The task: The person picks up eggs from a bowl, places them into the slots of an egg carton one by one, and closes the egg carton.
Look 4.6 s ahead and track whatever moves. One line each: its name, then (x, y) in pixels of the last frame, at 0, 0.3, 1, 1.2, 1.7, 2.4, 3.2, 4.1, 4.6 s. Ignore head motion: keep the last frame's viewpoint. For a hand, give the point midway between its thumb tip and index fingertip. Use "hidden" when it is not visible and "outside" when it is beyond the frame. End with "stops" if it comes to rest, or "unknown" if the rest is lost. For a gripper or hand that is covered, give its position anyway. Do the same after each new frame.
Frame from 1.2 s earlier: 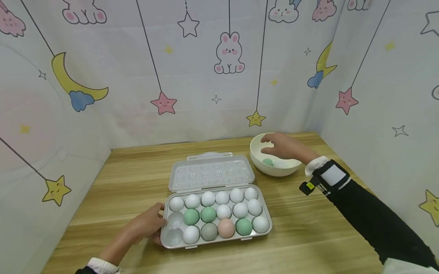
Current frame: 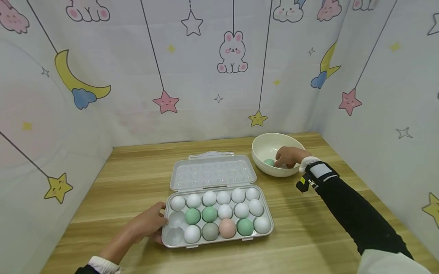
white egg: hidden hidden (280, 163) (282, 159) (281, 143) (250, 135) (186, 185) (175, 212) (175, 218)
right hand: (271, 165) (273, 166) (276, 165) (276, 160) (273, 144) (243, 136) (182, 187) (171, 214) (172, 217)

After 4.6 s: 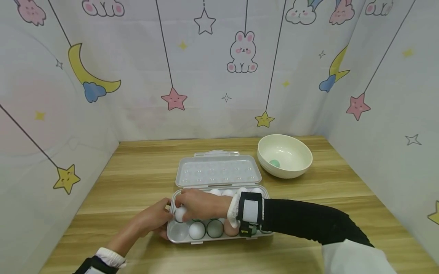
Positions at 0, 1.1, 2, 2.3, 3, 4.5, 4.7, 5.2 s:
green egg: (274, 163) (274, 163) (274, 163) (274, 163) (274, 163) (279, 153) (279, 149) (270, 142)
right hand: (178, 213) (207, 173) (268, 147) (272, 154) (267, 163) (269, 153) (268, 148) (260, 143)

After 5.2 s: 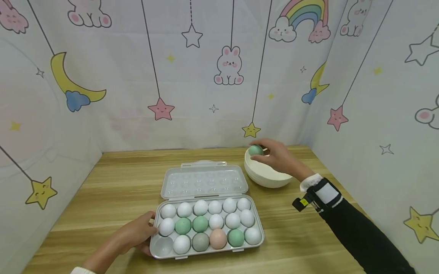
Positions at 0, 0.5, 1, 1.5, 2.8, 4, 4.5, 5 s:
green egg: (256, 151) (229, 165) (198, 188) (160, 244) (168, 246) stops
left hand: (157, 223) (158, 223) (157, 223) (158, 225) (150, 198) (163, 173) (161, 169) (159, 165)
right hand: (246, 152) (222, 166) (191, 190) (144, 258) (198, 210) (233, 176) (232, 173) (234, 170)

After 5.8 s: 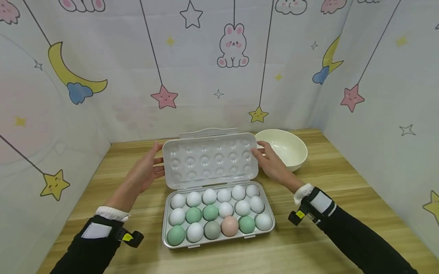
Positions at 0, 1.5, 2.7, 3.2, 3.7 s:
plastic egg carton lid: (211, 160) (217, 178) (219, 209) stops
left hand: (159, 143) (173, 174) (195, 224) (198, 231) (198, 232)
right hand: (251, 145) (257, 161) (242, 214) (239, 224) (240, 224)

